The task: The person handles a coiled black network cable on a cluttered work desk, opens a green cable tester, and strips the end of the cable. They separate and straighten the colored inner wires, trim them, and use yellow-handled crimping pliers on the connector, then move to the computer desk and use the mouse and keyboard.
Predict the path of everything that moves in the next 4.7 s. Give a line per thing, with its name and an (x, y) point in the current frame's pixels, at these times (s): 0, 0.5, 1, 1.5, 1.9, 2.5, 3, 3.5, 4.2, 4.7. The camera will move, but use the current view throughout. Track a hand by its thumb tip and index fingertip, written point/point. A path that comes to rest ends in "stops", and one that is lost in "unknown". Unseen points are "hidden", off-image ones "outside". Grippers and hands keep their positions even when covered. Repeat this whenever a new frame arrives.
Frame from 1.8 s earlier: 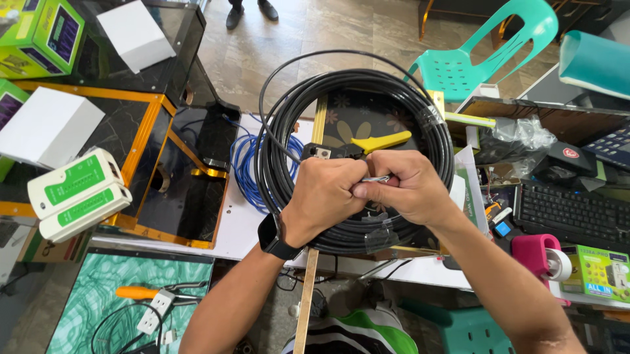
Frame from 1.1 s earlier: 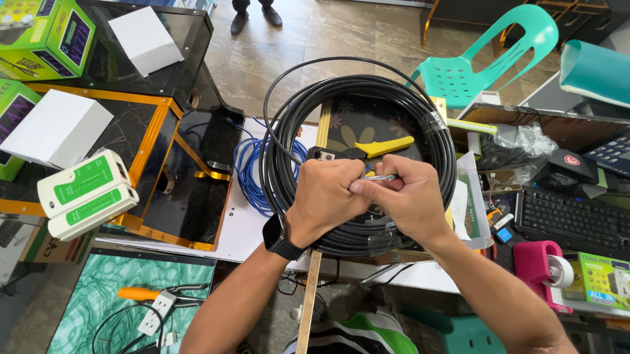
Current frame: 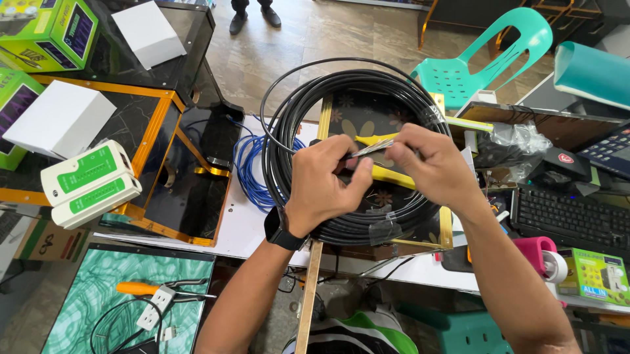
left hand: (366, 160)/(349, 161) (366, 149)/(366, 139) (363, 154)/(365, 143) (365, 152)/(364, 141) (366, 152)/(364, 140) (368, 151)/(369, 141) (368, 148)/(373, 146) (372, 156)/(375, 144) (360, 146)/(358, 148) (357, 153)/(356, 155)
right hand: (388, 148)/(391, 156) (400, 149)/(406, 144) (400, 151)/(401, 122) (389, 163)/(403, 122) (395, 149)/(405, 140) (383, 153)/(386, 148) (382, 161)/(384, 152) (385, 166)/(384, 158) (419, 147)/(415, 133) (357, 144)/(354, 151)

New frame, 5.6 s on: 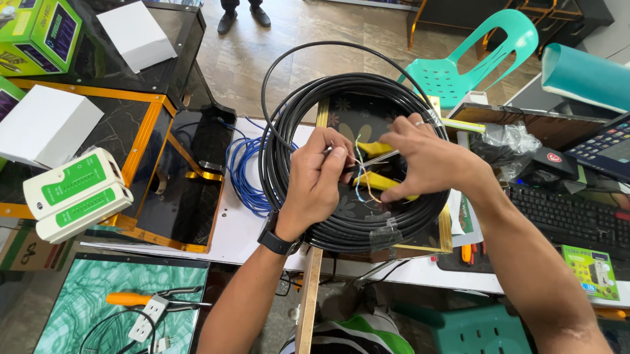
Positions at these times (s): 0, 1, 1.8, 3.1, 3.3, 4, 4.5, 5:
coiled black network cable: (356, 161) (352, 162) (348, 158) (356, 153) (359, 154) (412, 158) (441, 165) (424, 162)
yellow-handled crimping pliers: (372, 167) (348, 172) (392, 126) (370, 154) stops
left hand: (341, 147)/(345, 154) (336, 165)/(334, 156) (323, 149)/(328, 156) (354, 152)/(349, 133) (356, 150)/(351, 133) (411, 164)/(404, 153) (434, 164)/(430, 152) (413, 167)/(405, 158)
right hand: (387, 201)/(381, 139) (376, 206)/(372, 132) (391, 191)/(390, 116) (386, 175)/(393, 173) (376, 153)/(391, 157) (454, 146)/(440, 144) (470, 162)/(473, 156) (440, 166)/(431, 162)

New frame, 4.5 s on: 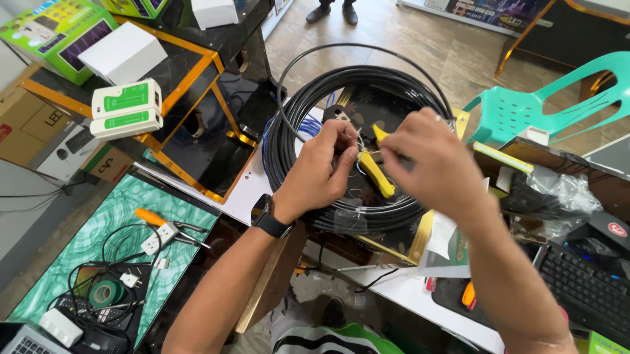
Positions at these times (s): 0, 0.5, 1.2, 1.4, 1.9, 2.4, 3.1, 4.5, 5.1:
coiled black network cable: (358, 149) (352, 146) (340, 142) (341, 142) (345, 145) (341, 144) (339, 145) (342, 150) (346, 150)
left hand: (355, 148)/(353, 135) (334, 146)/(330, 135) (336, 148)/(330, 133) (336, 144)/(329, 131) (327, 140)/(316, 134) (327, 140)/(315, 133) (326, 132)/(312, 129) (324, 151)/(316, 146) (297, 143)/(295, 144)
right hand: (385, 153)/(388, 147) (371, 157)/(367, 151) (366, 147)/(355, 143) (351, 157)/(346, 150) (347, 176)/(357, 147) (344, 149)/(364, 125) (344, 154)/(360, 157) (336, 163)/(346, 163) (346, 190)/(356, 189)

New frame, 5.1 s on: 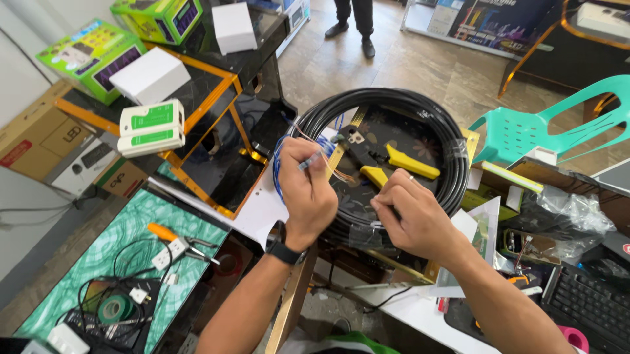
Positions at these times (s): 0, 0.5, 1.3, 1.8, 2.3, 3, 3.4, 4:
left hand: (328, 158)/(327, 159) (362, 190)/(364, 188) (349, 189)/(348, 194) (353, 188)/(355, 188) (350, 185)/(354, 188) stops
right hand: (373, 204)/(385, 203) (389, 164)/(378, 170) (401, 153)/(398, 152) (390, 176)/(382, 176) (381, 160)/(397, 170) (394, 180)/(378, 175) (400, 171)/(379, 173) (397, 164)/(381, 178)

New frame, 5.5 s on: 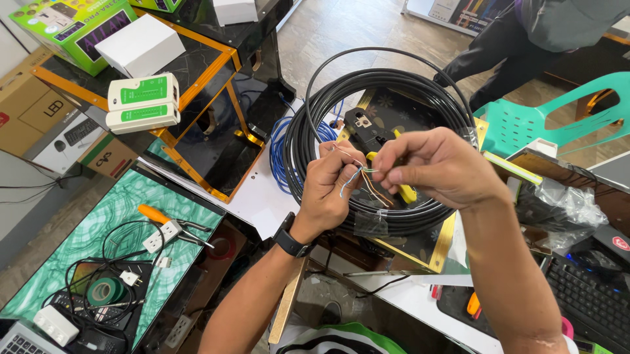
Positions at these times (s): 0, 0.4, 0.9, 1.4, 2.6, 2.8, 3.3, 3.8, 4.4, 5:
coiled black network cable: (380, 151) (379, 154) (382, 154) (382, 155) (382, 157) (382, 156) (380, 157) (381, 160) (385, 176) (384, 187)
left hand: (361, 164)/(363, 170) (365, 169)/(372, 169) (365, 164)/(368, 169) (360, 163)/(362, 169) (368, 170)/(373, 175) (370, 171)/(373, 176) (364, 170)/(368, 177) (366, 178)/(366, 161) (357, 242)/(344, 232) (317, 253)/(325, 248)
right hand: (393, 178)/(386, 170) (391, 153)/(390, 135) (382, 176)/(386, 159) (392, 166)/(406, 173) (383, 175)/(381, 170) (383, 165)/(386, 164) (390, 145)/(390, 144) (361, 187)/(351, 180) (355, 204)/(349, 192) (337, 227)/(331, 215)

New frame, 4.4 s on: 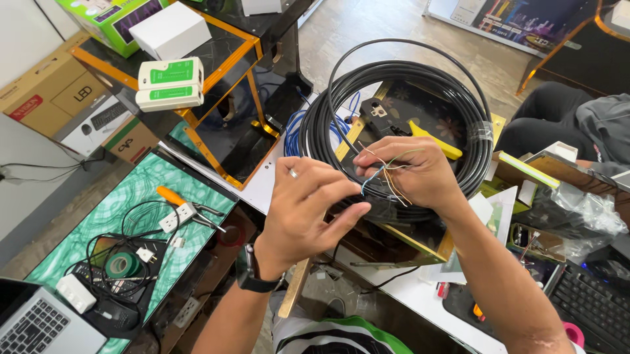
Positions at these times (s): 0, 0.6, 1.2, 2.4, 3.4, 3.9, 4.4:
coiled black network cable: (396, 144) (394, 157) (367, 152) (293, 113) (312, 112) (306, 109) (313, 106)
left hand: (365, 203)/(354, 190) (327, 216)/(334, 213) (280, 222)/(289, 221) (172, 135)/(171, 120) (217, 147)/(223, 149) (194, 117)/(190, 118) (223, 119)/(225, 108)
right hand: (365, 174)/(361, 162) (347, 196)/(342, 183) (326, 214)/(291, 185) (243, 117)/(228, 112) (244, 122)/(230, 114) (244, 126)/(228, 117) (247, 127)/(229, 119)

